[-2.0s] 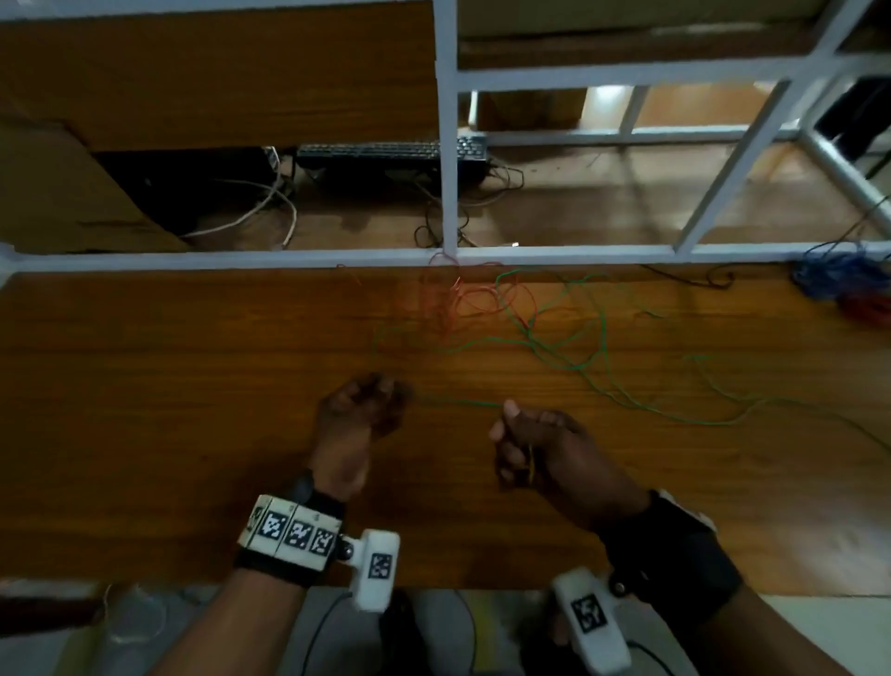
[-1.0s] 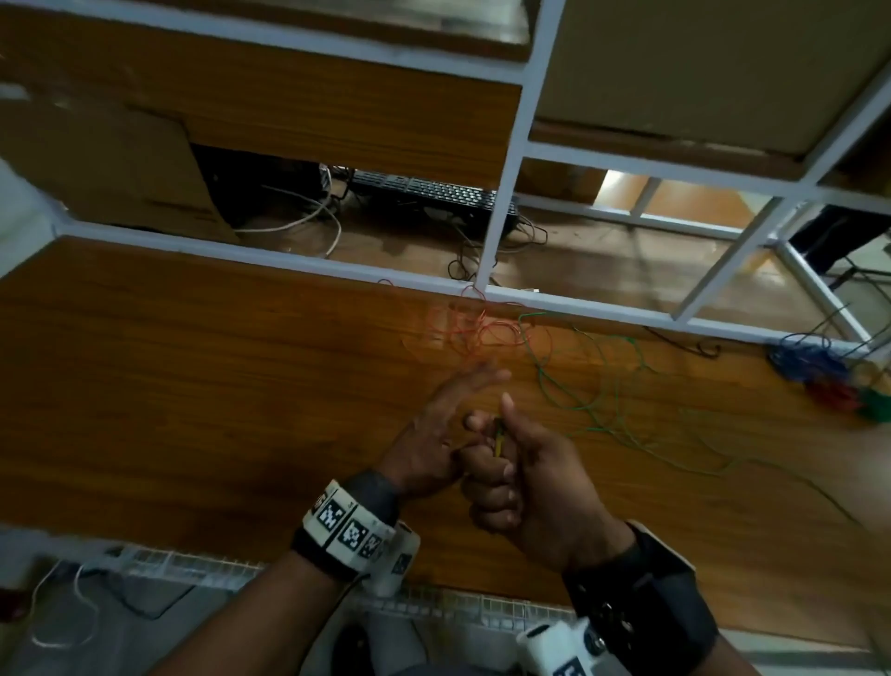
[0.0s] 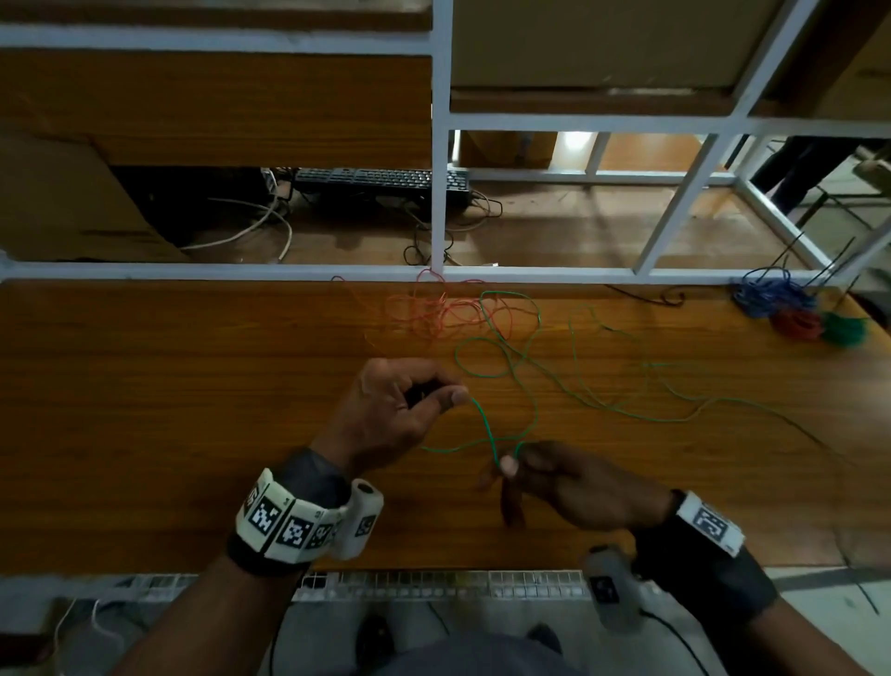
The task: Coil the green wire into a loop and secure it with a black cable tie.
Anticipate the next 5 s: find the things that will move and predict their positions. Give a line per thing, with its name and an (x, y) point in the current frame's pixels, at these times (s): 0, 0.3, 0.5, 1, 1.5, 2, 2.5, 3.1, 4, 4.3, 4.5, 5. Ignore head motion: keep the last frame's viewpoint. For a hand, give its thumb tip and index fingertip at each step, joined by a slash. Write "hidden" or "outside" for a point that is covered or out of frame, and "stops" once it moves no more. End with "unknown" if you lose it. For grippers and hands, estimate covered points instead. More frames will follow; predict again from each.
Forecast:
green wire: (512, 390) (500, 392) (520, 381) (527, 359) (481, 405) (564, 300) (490, 425) (563, 281) (504, 316) (543, 315) (523, 363) (469, 421)
left hand: (462, 389)/(463, 392) (474, 364)/(476, 366) (496, 394)/(504, 391) (453, 409)/(454, 417) (452, 327)/(454, 316) (494, 391)/(505, 398) (428, 358)/(431, 355) (476, 391)/(486, 392) (482, 397)/(476, 384) (427, 387)/(430, 386) (418, 379)/(427, 391) (451, 316)/(454, 312)
right hand: (499, 460)/(506, 513) (479, 456)/(462, 498) (526, 328)/(486, 335) (518, 337)/(518, 364) (474, 403)/(439, 445) (604, 249)/(568, 231) (484, 428)/(479, 473) (601, 244)/(576, 220) (530, 258)/(498, 270) (514, 316)/(511, 337) (500, 369)/(522, 401) (457, 428)/(449, 462)

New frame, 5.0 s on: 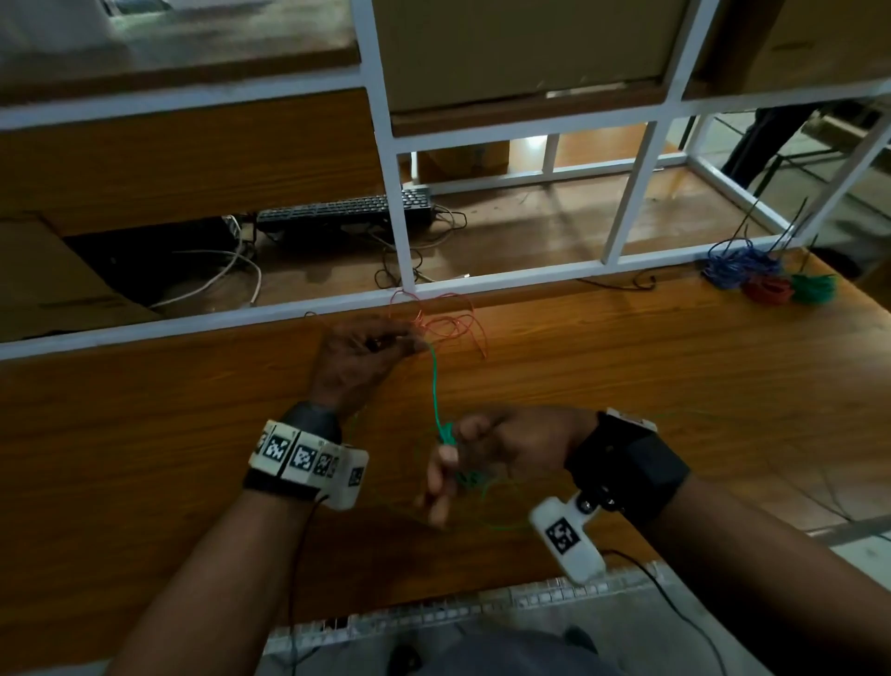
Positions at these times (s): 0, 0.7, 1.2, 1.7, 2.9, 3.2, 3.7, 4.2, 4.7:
green wire: (451, 443) (502, 361) (477, 340) (490, 345) (544, 350) (562, 356) (529, 449) (526, 222) (528, 382)
left hand: (418, 340)/(421, 335) (414, 401)/(412, 411) (437, 393)/(450, 395) (441, 409)/(448, 400) (419, 364)/(427, 388) (349, 374)/(353, 387) (315, 305)/(325, 307) (423, 377)/(424, 384) (410, 354)/(414, 373)
right hand: (438, 453)/(436, 488) (473, 370)/(498, 400) (490, 285)/(465, 300) (450, 371)/(486, 390) (545, 313)/(552, 318) (563, 331)/(565, 335) (494, 438)/(524, 472) (551, 191)/(508, 180) (510, 411)/(540, 417)

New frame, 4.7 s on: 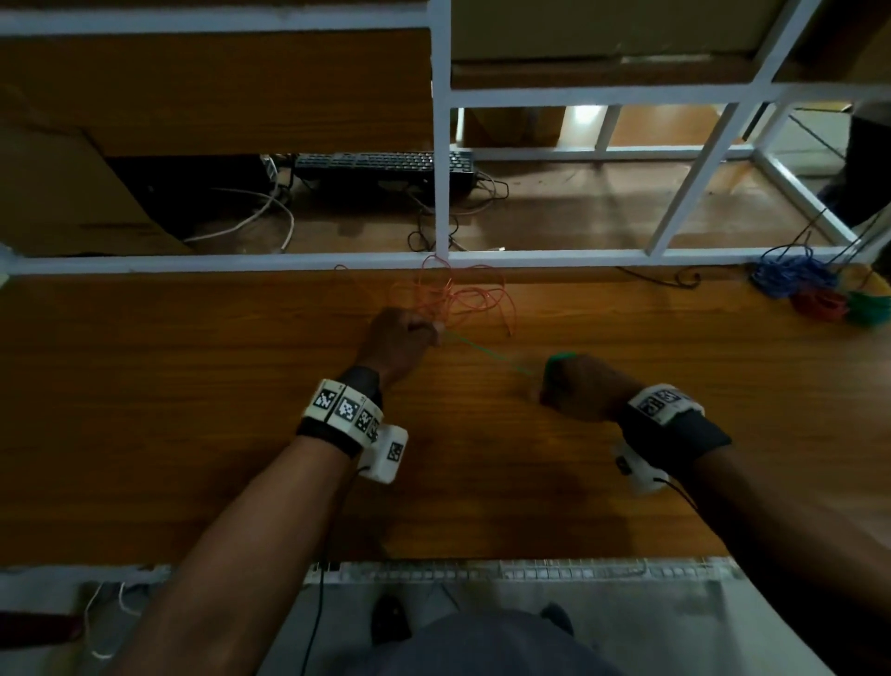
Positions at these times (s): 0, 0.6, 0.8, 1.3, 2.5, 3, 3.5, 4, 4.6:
green wire: (557, 365) (502, 295) (574, 235) (494, 408) (496, 298) (491, 352) (554, 341) (538, 467) (515, 232)
left hand: (441, 320)/(442, 340) (461, 321)/(468, 325) (465, 355)/(475, 366) (428, 324)/(435, 320) (450, 351)/(454, 356) (427, 364)/(462, 380) (401, 394)/(393, 391) (358, 313)/(355, 313) (454, 379)/(450, 390)
right hand: (533, 391)/(561, 402) (515, 260)/(491, 251) (553, 230)/(534, 227) (470, 384)/(470, 431) (507, 258)/(483, 274) (479, 389)/(498, 391) (535, 371)/(555, 373) (509, 458)/(539, 501) (488, 263)/(471, 230)

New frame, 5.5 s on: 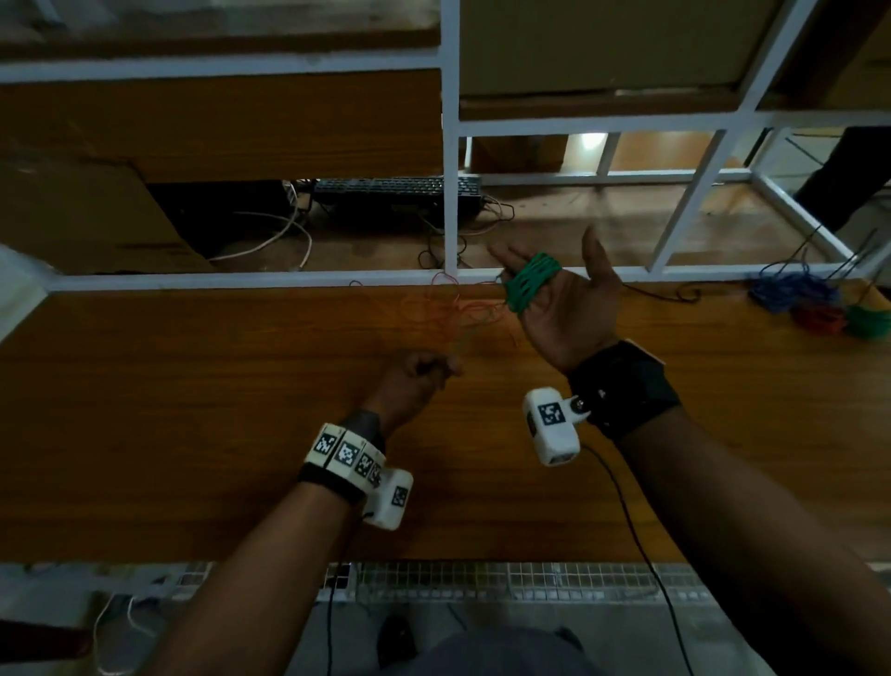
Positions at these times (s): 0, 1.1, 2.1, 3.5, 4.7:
green wire: (530, 282) (531, 268) (563, 270) (479, 420) (487, 398)
left hand: (453, 363)/(457, 375) (449, 377)/(449, 387) (438, 381)/(431, 380) (425, 359)/(420, 361) (449, 366)/(449, 371)
right hand: (583, 233)/(512, 248) (519, 248)/(498, 266) (546, 254)/(528, 269) (456, 440)/(498, 463) (462, 419)/(478, 429)

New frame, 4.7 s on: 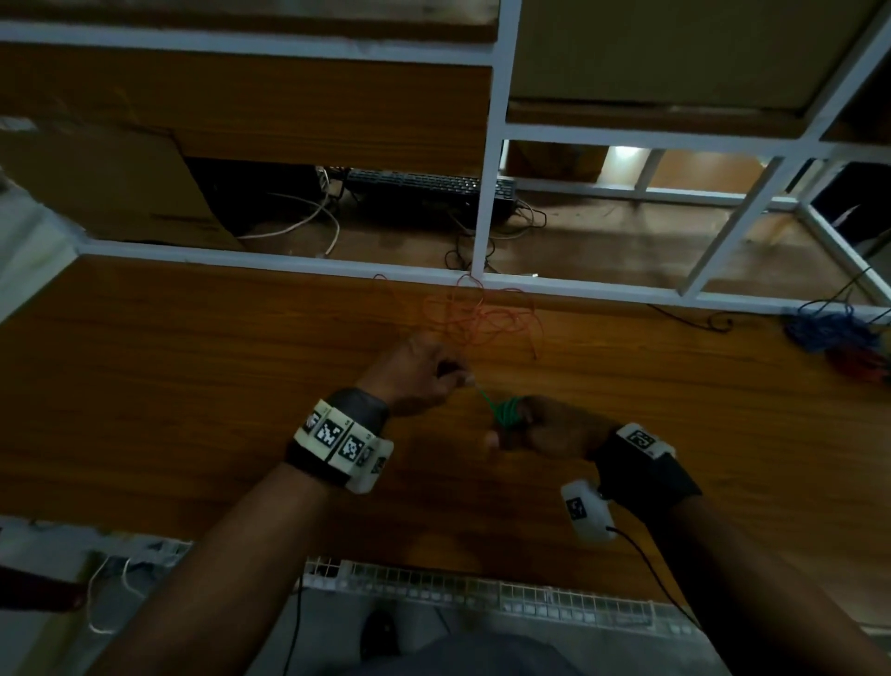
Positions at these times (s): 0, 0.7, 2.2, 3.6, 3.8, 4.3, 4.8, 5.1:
green wire: (507, 413) (514, 361) (513, 413) (471, 374) (476, 372) (537, 392) (602, 416) (704, 390)
left hand: (472, 375)/(471, 381) (499, 388)/(497, 389) (503, 363)/(502, 402) (467, 316)/(472, 359) (464, 318)/(477, 360) (531, 362)/(550, 383) (616, 393)/(610, 413) (715, 370)/(705, 366)
right hand: (480, 432)/(493, 443) (499, 335)/(492, 391) (493, 413)/(478, 428) (597, 311)/(578, 347) (499, 363)/(496, 361) (552, 369)/(538, 388) (625, 396)/(617, 392) (731, 381)/(719, 374)

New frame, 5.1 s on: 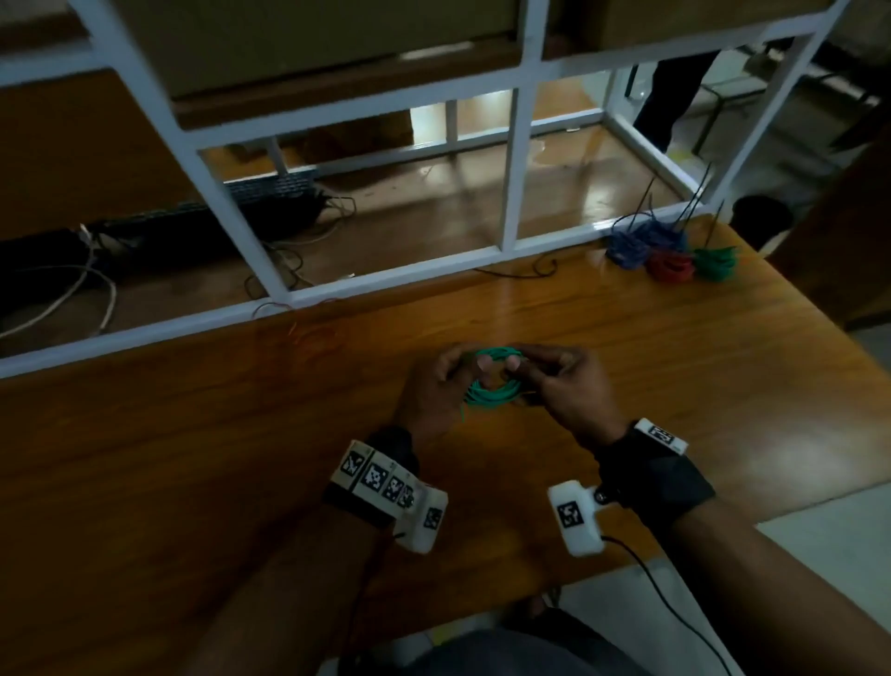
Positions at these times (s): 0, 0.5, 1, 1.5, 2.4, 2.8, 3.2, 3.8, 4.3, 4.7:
green wire: (491, 376) (525, 331) (487, 298) (481, 304) (440, 338) (433, 349) (478, 352) (488, 345) (469, 346) (482, 356)
black cable tie: (526, 272) (526, 272) (527, 275) (526, 277) (501, 336) (485, 373) (486, 369) (483, 358) (476, 367) (487, 374)
left hand: (489, 356)/(490, 347) (517, 316)/(521, 313) (476, 286)/(480, 285) (471, 293)/(474, 291) (434, 332)/(424, 331) (424, 345)/(410, 345) (469, 346)/(459, 339) (477, 338)/(421, 320) (455, 338)/(445, 330) (467, 346)/(455, 340)
right hand: (512, 360)/(506, 350) (545, 312)/(534, 308) (536, 258)/(554, 263) (537, 263)/(544, 261) (540, 350)/(541, 360) (524, 380)/(532, 396) (520, 379)/(523, 390) (516, 375)/(511, 384) (527, 371)/(526, 364) (515, 364)/(513, 353)

